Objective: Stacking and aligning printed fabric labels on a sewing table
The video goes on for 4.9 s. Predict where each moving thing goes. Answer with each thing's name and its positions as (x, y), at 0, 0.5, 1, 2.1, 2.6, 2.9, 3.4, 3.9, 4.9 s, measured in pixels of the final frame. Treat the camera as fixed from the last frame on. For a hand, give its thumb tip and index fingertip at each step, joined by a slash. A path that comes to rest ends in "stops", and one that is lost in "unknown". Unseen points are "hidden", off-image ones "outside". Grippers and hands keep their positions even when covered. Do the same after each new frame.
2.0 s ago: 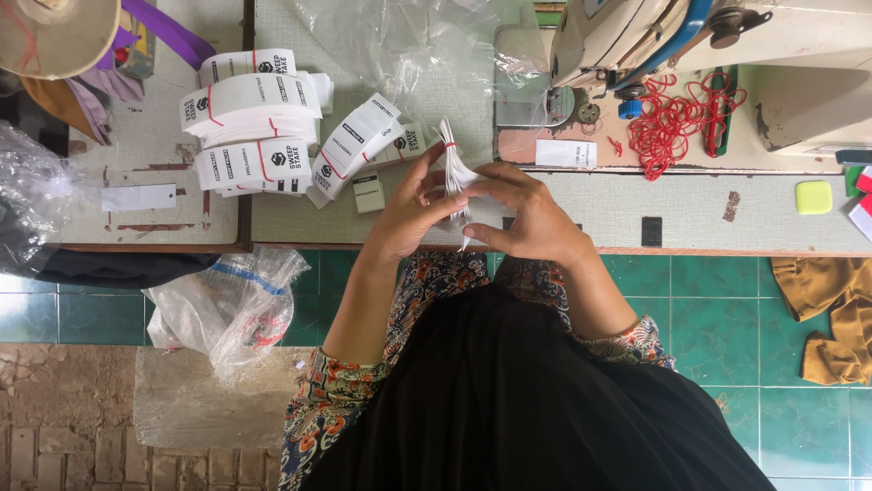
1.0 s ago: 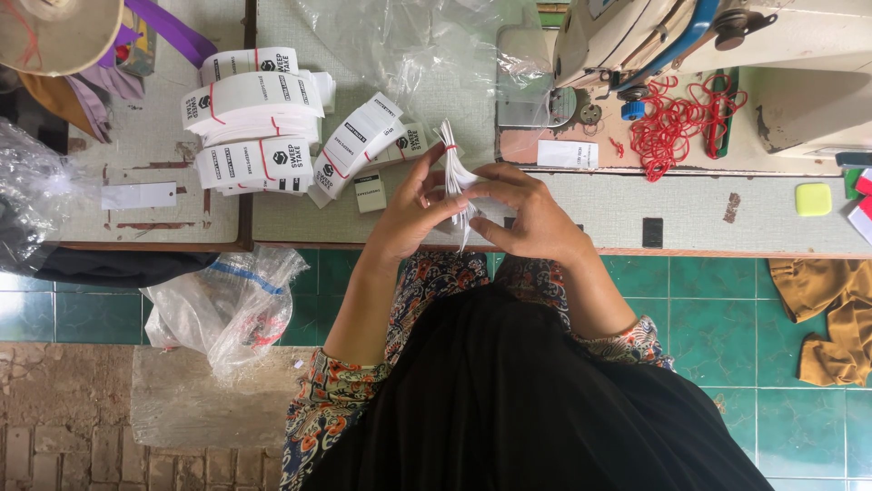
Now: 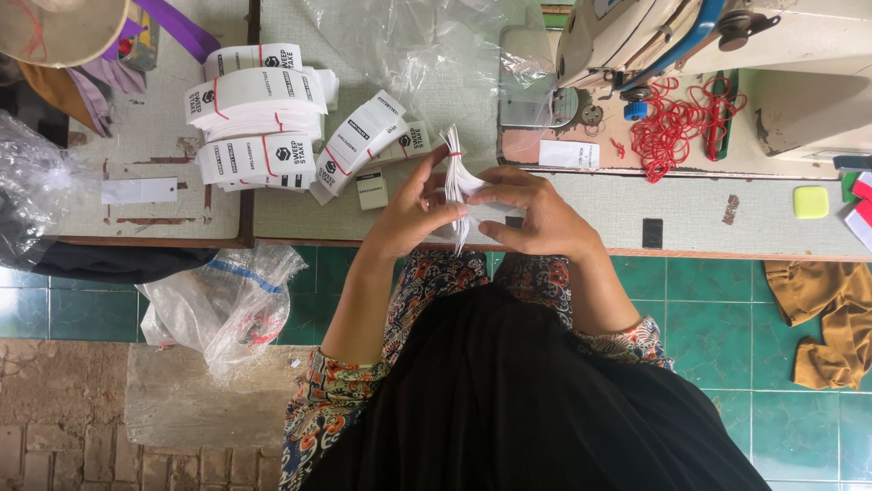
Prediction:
right hand: (482, 225)/(471, 204) (483, 199)/(479, 197) (478, 214)/(470, 192) (472, 220)/(472, 199) (470, 220)/(471, 198) (475, 212)/(474, 199) (482, 195)/(469, 196) (473, 200)/(472, 194) (466, 220)/(465, 196)

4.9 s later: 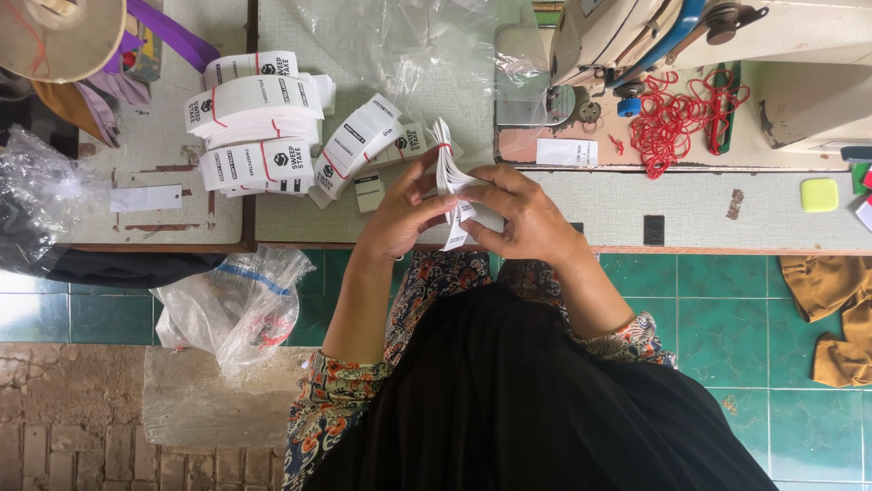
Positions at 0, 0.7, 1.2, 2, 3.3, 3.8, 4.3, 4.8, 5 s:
right hand: (464, 221)/(463, 197) (479, 187)/(474, 178) (471, 197)/(465, 193) (462, 227)/(465, 193) (482, 192)/(468, 190) (469, 207)/(466, 192) (481, 192)/(470, 197) (451, 247)/(457, 191) (454, 240)/(460, 188)

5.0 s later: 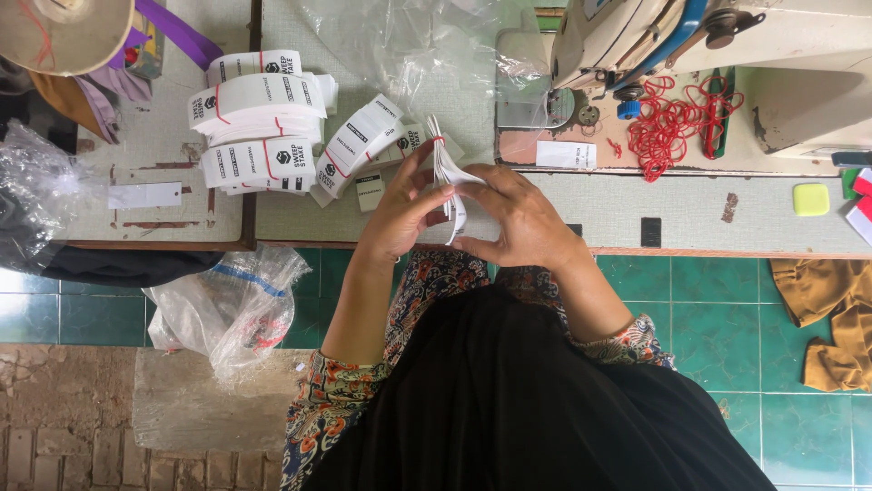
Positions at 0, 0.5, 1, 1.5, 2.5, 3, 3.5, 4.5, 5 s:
left hand: (458, 185)/(435, 136) (458, 196)/(430, 135) (457, 196)/(429, 134) (453, 199)/(426, 137) (460, 202)/(437, 141) (460, 201)/(437, 141) (455, 202)/(434, 142) stops
right hand: (453, 241)/(460, 190) (457, 229)/(464, 194) (461, 223)/(461, 200) (464, 219)/(458, 202) (485, 196)/(466, 197) (482, 190)/(471, 186) (468, 207)/(463, 195) (474, 194)/(467, 193) (480, 187)/(457, 196)

